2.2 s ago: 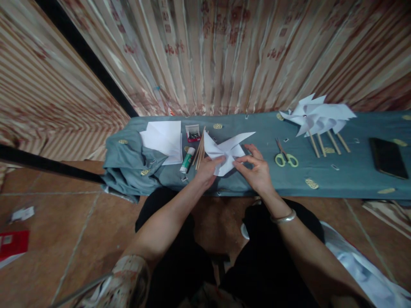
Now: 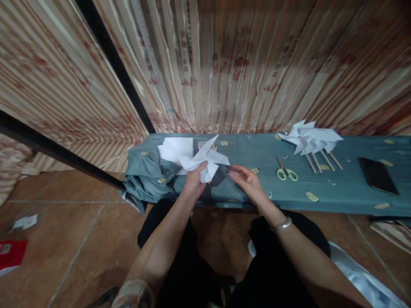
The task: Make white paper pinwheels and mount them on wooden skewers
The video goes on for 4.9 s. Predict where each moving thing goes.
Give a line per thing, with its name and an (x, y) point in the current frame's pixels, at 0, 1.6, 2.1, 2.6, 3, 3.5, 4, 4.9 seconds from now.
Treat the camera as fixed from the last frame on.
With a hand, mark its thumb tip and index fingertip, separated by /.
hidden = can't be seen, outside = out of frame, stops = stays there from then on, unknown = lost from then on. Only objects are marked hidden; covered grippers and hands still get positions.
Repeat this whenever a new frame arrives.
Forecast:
white paper pinwheel: (207, 160) (170, 156) (173, 154) (178, 154) (170, 155) (184, 156) (204, 154) (218, 156)
small metal thumbtack: hidden hidden hidden hidden hidden (228, 164) (239, 169) hidden
left hand: (209, 161)/(205, 157) (170, 157)/(167, 152) (173, 156)/(168, 150) (178, 156)/(173, 150) (171, 157)/(167, 153) (184, 157)/(181, 153) (205, 155)/(200, 151) (221, 157)/(215, 155)
right hand: (229, 175)/(230, 168) (206, 150)/(204, 151) (204, 151)/(203, 150) unknown

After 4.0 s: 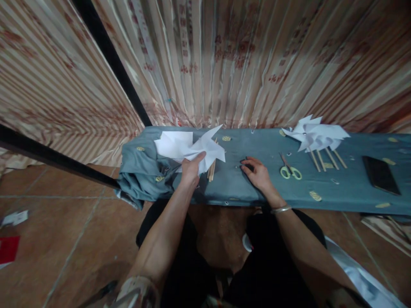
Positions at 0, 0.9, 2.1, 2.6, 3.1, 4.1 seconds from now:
white paper pinwheel: (206, 151) (221, 153) (241, 161) (244, 161) (242, 159) (240, 158)
small metal thumbtack: (241, 166) hidden (244, 167) (248, 166) (256, 166) hidden
left hand: (207, 152)/(201, 147) (224, 155)/(218, 153) (244, 165)/(239, 163) (248, 166)/(244, 164) (244, 163)/(238, 158) (246, 163)/(238, 158)
right hand: (243, 166)/(240, 164) (239, 169)/(235, 170) (247, 170)/(247, 169) (250, 169)/(250, 168) (256, 167)/(256, 167) (246, 180)/(244, 182)

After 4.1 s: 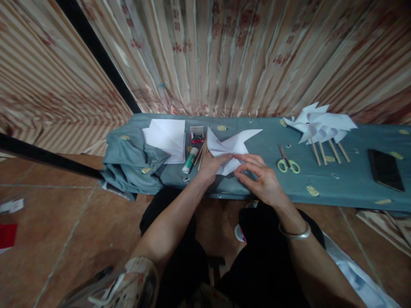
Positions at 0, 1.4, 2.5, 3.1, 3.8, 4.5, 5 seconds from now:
white paper pinwheel: (231, 150) (239, 155) (237, 156) (232, 160) (230, 163) stops
left hand: (237, 155)/(230, 149) (243, 162)/(238, 155) (243, 161)/(237, 157) (240, 165)/(236, 158) (236, 168)/(231, 158) (235, 170)/(231, 165) (234, 167)/(230, 164)
right hand: (236, 174)/(235, 176) (244, 163)/(243, 163) (242, 163)/(242, 164) (236, 164)/(236, 165) (234, 168)/(236, 163) stops

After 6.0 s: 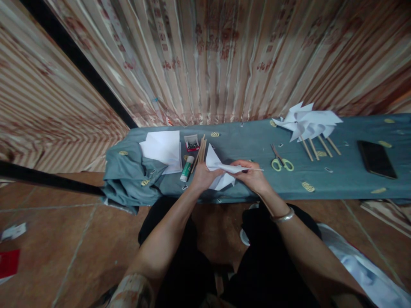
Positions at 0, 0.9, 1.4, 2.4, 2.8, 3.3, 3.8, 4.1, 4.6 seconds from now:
white paper pinwheel: (223, 169) (224, 170) (225, 170) (223, 168) (223, 168) (223, 166) (220, 166) (217, 166) (209, 170)
left hand: (225, 171)/(222, 168) (225, 174)/(223, 171) (225, 173)/(222, 169) (225, 172)/(223, 169) (226, 171)/(223, 167) (225, 169)/(222, 167) (225, 168)/(219, 164) (223, 169)/(216, 163) (214, 174)/(206, 171)
right hand: (228, 173)/(229, 170) (227, 175)/(227, 170) (227, 175)/(228, 171) (226, 173)/(227, 169) (226, 172)/(226, 168) (225, 169)/(225, 167) (224, 169)/(222, 167) (221, 171)/(220, 168) (213, 176)/(214, 173)

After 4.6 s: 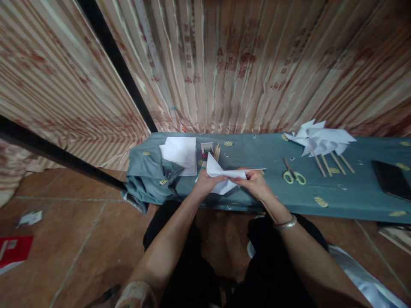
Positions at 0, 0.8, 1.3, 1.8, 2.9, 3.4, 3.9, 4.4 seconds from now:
white paper pinwheel: (225, 175) (217, 176) (215, 177) (221, 186) (240, 187) (232, 183) (235, 174) (244, 151)
small metal thumbtack: hidden (219, 179) hidden hidden (241, 190) (233, 184) (236, 175) hidden
left hand: (231, 178)/(222, 176) (219, 181)/(215, 175) (219, 182)/(215, 176) (225, 192)/(221, 185) (244, 192)/(237, 185) (234, 186)/(230, 181) (236, 176)/(233, 174) (209, 165)/(208, 165)
right hand: (229, 180)/(230, 178) (219, 181)/(219, 178) (216, 183)/(218, 182) (222, 195)/(221, 186) (242, 193)/(239, 187) (235, 186)/(234, 184) (236, 177)/(236, 174) (244, 153)/(243, 151)

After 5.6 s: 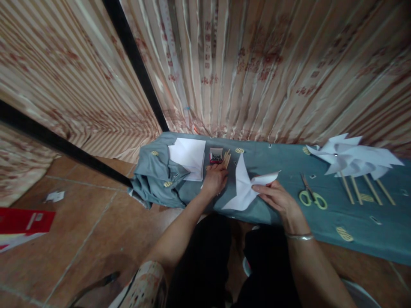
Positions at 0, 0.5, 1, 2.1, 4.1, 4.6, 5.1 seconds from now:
white paper pinwheel: (249, 187) (246, 190) (251, 187) (267, 193) (305, 273) (261, 213) (245, 202)
small metal thumbtack: (252, 187) (250, 190) (254, 188) (271, 193) hidden hidden hidden
right hand: (251, 188)/(251, 184) (251, 193)/(248, 187) (255, 191)/(253, 184) (271, 196)/(269, 189) (326, 284)/(303, 252) (269, 219)/(267, 210) (250, 205)/(248, 197)

